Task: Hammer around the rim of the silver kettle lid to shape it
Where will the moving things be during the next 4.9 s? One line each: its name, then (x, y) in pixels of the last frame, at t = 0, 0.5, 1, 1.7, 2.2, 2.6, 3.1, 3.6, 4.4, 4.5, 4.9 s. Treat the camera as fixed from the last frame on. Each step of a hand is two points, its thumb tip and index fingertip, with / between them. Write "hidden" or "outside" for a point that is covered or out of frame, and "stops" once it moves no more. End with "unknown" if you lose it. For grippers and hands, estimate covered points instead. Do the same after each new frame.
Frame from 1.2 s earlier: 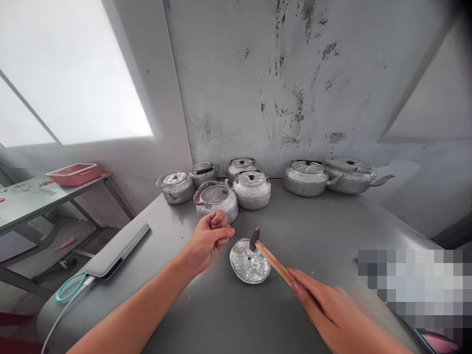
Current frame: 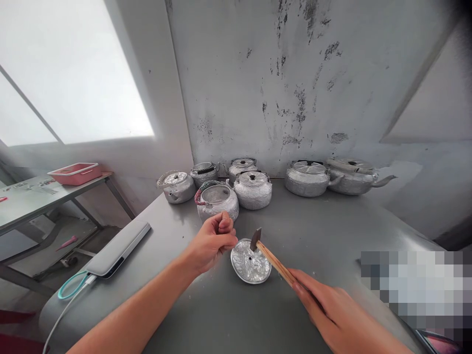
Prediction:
small hammer with wooden handle: (281, 268) (282, 268) (281, 274) (279, 282) (284, 283) (278, 284) (279, 286) (302, 265) (291, 280) stops
left hand: (240, 243)/(219, 230) (253, 262)/(249, 233) (260, 292)/(253, 240) (259, 291)/(248, 248) (261, 291)/(250, 248) (260, 288)/(247, 231) (257, 286)/(247, 229) (260, 293)/(251, 236) (260, 296)/(255, 248) (261, 297)/(256, 253) (260, 292)/(253, 253)
right hand: (293, 284)/(286, 299) (293, 285)/(287, 298) (284, 289)/(283, 299) (259, 282)/(262, 278) (273, 276)/(258, 272) (273, 282)/(256, 275) (274, 284)/(255, 273) (286, 264)/(273, 256) (280, 276)/(265, 268) (281, 276)/(265, 266) (282, 280)/(263, 269)

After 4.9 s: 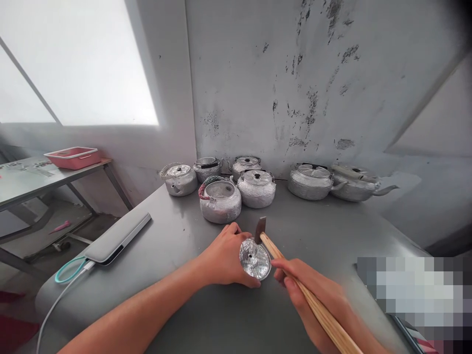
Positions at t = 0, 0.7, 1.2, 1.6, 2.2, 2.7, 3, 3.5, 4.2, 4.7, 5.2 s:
small hammer with wooden handle: (296, 282) (299, 283) (302, 280) (291, 281) (291, 282) (293, 281) (297, 280) (297, 281) (302, 280) (310, 277) (312, 277)
left hand: (262, 289)/(256, 252) (263, 291)/(257, 251) (260, 289)/(255, 241) (262, 289)/(256, 254) (261, 289)/(256, 254) (262, 290)/(256, 252) (263, 289)/(257, 251) (266, 293)/(256, 250) (267, 299)/(258, 245) (265, 297)/(257, 238) (264, 300)/(258, 240)
right hand: (287, 280)/(269, 268) (289, 281)/(271, 268) (293, 277)/(275, 264) (282, 277)/(266, 268) (281, 280)/(264, 267) (281, 277)/(265, 265) (286, 276)/(269, 262) (284, 274)/(269, 264) (288, 272)/(272, 265) (295, 267)/(281, 261) (296, 266)/(282, 261)

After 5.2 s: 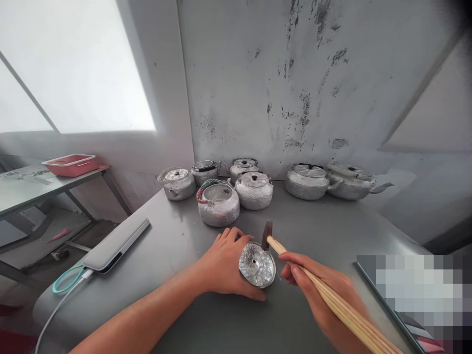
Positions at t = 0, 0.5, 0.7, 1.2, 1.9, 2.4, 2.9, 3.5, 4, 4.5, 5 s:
small hammer with wooden handle: (310, 276) (308, 278) (310, 277) (305, 281) (286, 287) (288, 285) (285, 275) (282, 275) (286, 278) stops
right hand: (294, 266)/(280, 262) (290, 267)/(279, 269) (294, 266)/(283, 267) (289, 271)/(278, 268) (277, 291)/(266, 281) (281, 281)/(273, 274) (283, 275)/(276, 260) (283, 271)/(286, 293) (284, 275)/(289, 301) (285, 274)/(283, 296) (288, 270)/(284, 292)

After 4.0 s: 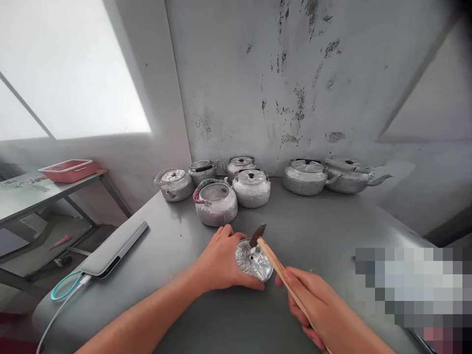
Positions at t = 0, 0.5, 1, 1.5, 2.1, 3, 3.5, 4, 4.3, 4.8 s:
small hammer with wooden handle: (284, 275) (285, 275) (286, 273) (292, 269) (302, 264) (298, 265) (321, 280) (279, 307) (275, 304) (282, 298)
round silver kettle lid: (253, 261) (253, 261) (254, 261) (251, 249) (245, 240) (238, 240) (252, 241) (251, 248) stops
left hand: (266, 293)/(249, 239) (266, 294)/(249, 239) (266, 293)/(249, 239) (258, 278)/(249, 228) (249, 257)/(246, 218) (237, 235)/(238, 229) (251, 239)/(256, 226) (259, 233)/(256, 235) (256, 233)/(253, 233) (254, 233)/(250, 233)
right hand: (282, 272)/(288, 299) (283, 272)/(282, 293) (286, 267)/(283, 289) (291, 264)/(283, 277) (301, 255)/(289, 269) (298, 258)/(287, 274) (308, 261)/(292, 258) (276, 299)/(264, 295) (269, 293)/(260, 290) (269, 289)/(260, 288)

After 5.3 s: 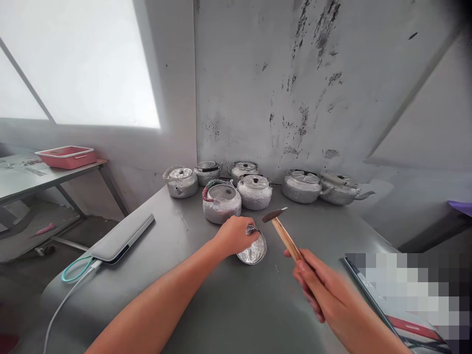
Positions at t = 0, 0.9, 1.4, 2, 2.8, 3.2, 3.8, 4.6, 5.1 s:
left hand: (257, 233)/(254, 232) (255, 231)/(253, 228) (256, 232)/(254, 229) (255, 234)/(251, 234) stops
right hand: (294, 257)/(285, 262) (286, 251)/(301, 276) (289, 247)/(308, 276) (281, 241)/(303, 269) (284, 246)/(299, 275) (287, 246)/(299, 274) (289, 247)/(300, 275) (292, 247)/(300, 269) unknown

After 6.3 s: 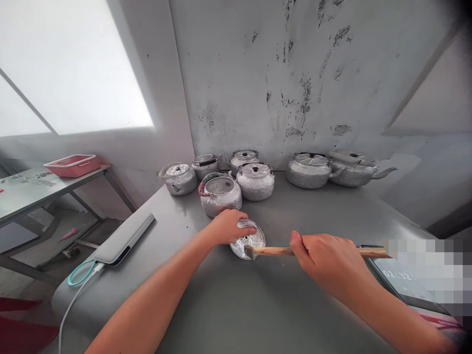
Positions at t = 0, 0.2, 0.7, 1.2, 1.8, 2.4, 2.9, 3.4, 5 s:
left hand: (258, 229)/(248, 227) (258, 231)/(247, 231) (260, 234)/(243, 234) (260, 235)/(244, 235) (259, 234)/(244, 235) (259, 234)/(245, 234) (258, 232)/(244, 234) (258, 233)/(243, 235) (255, 233)/(240, 235)

